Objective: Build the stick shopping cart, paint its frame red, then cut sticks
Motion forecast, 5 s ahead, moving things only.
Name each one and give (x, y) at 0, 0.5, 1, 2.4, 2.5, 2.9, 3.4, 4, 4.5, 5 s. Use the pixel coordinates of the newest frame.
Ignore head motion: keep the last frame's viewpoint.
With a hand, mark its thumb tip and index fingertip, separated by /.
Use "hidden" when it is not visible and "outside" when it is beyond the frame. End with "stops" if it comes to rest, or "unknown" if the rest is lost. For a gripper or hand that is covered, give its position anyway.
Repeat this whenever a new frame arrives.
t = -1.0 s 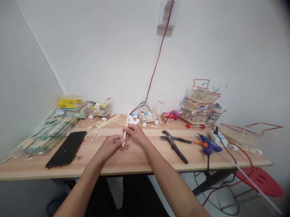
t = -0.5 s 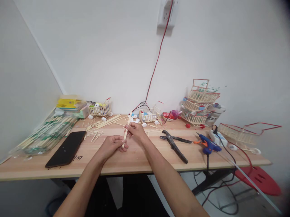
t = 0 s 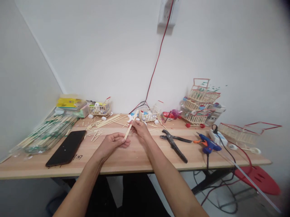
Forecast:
thin wooden stick: (131, 125) (130, 124) (126, 127) (123, 132) (125, 133) (131, 136) (134, 137) stops
thin wooden stick: (132, 124) (131, 123) (127, 124) (124, 129) (126, 129) (149, 121) (157, 115) (152, 115) (147, 120) (152, 113)
left hand: (127, 139)/(126, 137) (122, 133)/(119, 133) (116, 131)/(113, 131) (113, 131)/(111, 131) (114, 132)/(113, 131) (117, 134)/(115, 133) (118, 135)/(117, 134) (118, 133)/(117, 133) (139, 122)/(139, 124) (143, 115)/(144, 118)
right hand: (130, 120)/(129, 124) (131, 120)/(131, 123) (132, 118)/(133, 123) (133, 128)/(132, 131) (136, 129)/(135, 132) (155, 122)/(153, 123) (163, 114)/(161, 116) (160, 115)/(159, 116) (158, 119)/(156, 119) (164, 114)/(162, 115)

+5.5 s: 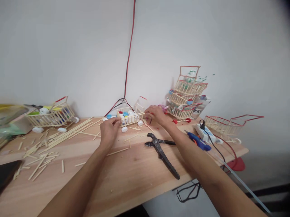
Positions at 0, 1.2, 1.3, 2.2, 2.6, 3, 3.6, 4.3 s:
thin wooden stick: (133, 116) (120, 137) (113, 141) (105, 145) (105, 142) (105, 142) (107, 142) (115, 136)
left hand: (120, 121)/(123, 120) (118, 139)/(119, 139) (110, 143)/(112, 144) (99, 151)/(102, 151) (94, 150)/(99, 149) (94, 149)/(98, 149) (96, 150)/(100, 149) (107, 140)/(111, 140)
right hand: (145, 113)/(144, 115) (122, 137)/(121, 139) (113, 141)/(113, 143) (112, 143)/(108, 141) (131, 138)/(126, 136) (115, 141)/(115, 138) (115, 143)/(114, 142) (124, 129)/(123, 135)

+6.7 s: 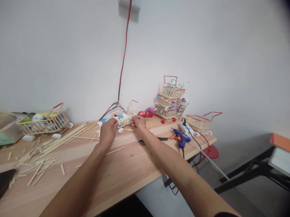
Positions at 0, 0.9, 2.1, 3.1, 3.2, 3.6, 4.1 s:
black cutting pliers: (156, 139) (156, 139) (154, 140) (124, 166) (124, 167) (121, 167) (119, 168)
thin wooden stick: (124, 119) (125, 119) (91, 156) (110, 151) (111, 151) (110, 155) (110, 156)
left hand: (117, 123)/(119, 125) (117, 124)/(119, 126) (87, 171)/(85, 168) (94, 171)/(99, 167) (95, 172)/(100, 168) (93, 174)/(100, 172) (93, 176)/(99, 173)
right hand: (131, 114)/(132, 114) (132, 115)/(132, 117) (158, 150)/(155, 140) (120, 190)/(116, 186) (119, 189)/(115, 186) (120, 191)/(115, 189) (117, 192)/(113, 192)

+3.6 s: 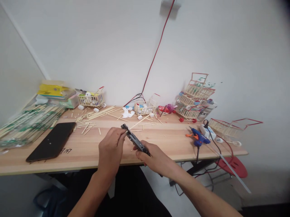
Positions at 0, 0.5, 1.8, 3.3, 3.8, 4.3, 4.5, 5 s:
black cutting pliers: (137, 143) (136, 143) (129, 136) (126, 137) (125, 137) (126, 137) (133, 133) (145, 121)
thin wooden stick: (135, 125) (135, 125) (126, 124) (124, 125) (122, 125) (119, 124) hidden hidden
left hand: (123, 133)/(127, 133) (123, 134)/(126, 134) (114, 135)/(117, 134) (113, 138)/(113, 138) (112, 138)/(112, 138) (111, 138)/(112, 138) (104, 135)/(106, 137) (124, 123)/(127, 115)
right hand: (138, 152)/(134, 151) (136, 152)/(133, 152) (128, 141)/(133, 148) (123, 143)/(133, 149) (123, 143)/(134, 149) (124, 143)/(138, 147) (131, 138)/(142, 147) (145, 121)/(142, 133)

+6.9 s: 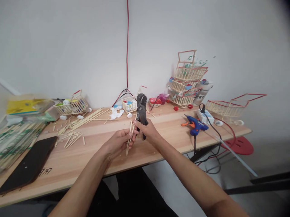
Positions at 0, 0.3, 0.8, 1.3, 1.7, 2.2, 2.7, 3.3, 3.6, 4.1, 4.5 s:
black cutting pliers: (141, 115) (141, 114) (120, 123) (120, 127) (118, 123) (129, 110) (133, 111) (129, 113) (128, 115) (129, 132) (123, 134)
thin wooden stick: (129, 138) (132, 137) (126, 137) (127, 139) (123, 137) (121, 136) (122, 134) (118, 140) (110, 132) (102, 135) (103, 133)
thin wooden stick: (132, 136) (133, 137) (128, 137) (129, 139) (125, 137) (122, 136) (124, 134) (120, 140) (112, 130) (104, 133) (102, 137)
left hand: (136, 133)/(139, 135) (139, 134)/(139, 138) (131, 134)/(133, 139) (131, 138)/(133, 143) (127, 136)/(129, 140) (122, 141)/(125, 142) (124, 146)/(119, 138) (126, 133)/(127, 136) (115, 136)/(116, 139) (105, 141)/(108, 147) (100, 144)/(102, 155)
right hand: (132, 121)/(133, 126) (132, 123)/(136, 128) (125, 127)/(128, 129) (131, 131)/(130, 131) (125, 127)/(126, 129) (123, 119)/(128, 123) (125, 118)/(128, 121) (120, 122)/(125, 128) (122, 122)/(127, 126) (124, 135)/(131, 142) (118, 139)/(130, 146)

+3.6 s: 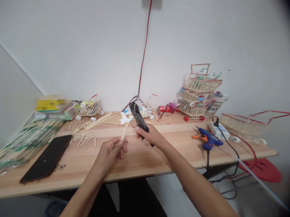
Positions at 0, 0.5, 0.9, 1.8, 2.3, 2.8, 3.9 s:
black cutting pliers: (140, 121) (140, 138) (135, 139) (132, 138) (128, 134) (126, 135) (126, 140)
thin wooden stick: (123, 136) (117, 138) (118, 136) (120, 135) (117, 135) (116, 138) (111, 144)
thin wooden stick: (125, 134) (118, 136) (117, 140) (118, 139) (116, 137) (115, 140) (110, 147)
left hand: (127, 140)/(127, 143) (118, 144)/(120, 150) (113, 147)/(113, 158) (105, 155)/(113, 150) (108, 148)/(114, 146) (106, 151)/(113, 148) (103, 156)/(109, 153)
right hand: (134, 128)/(137, 132) (136, 141)/(141, 149) (131, 143)/(140, 152) (129, 143)/(140, 151) (125, 137)/(138, 145) (124, 139)/(137, 146) (123, 145)/(138, 148)

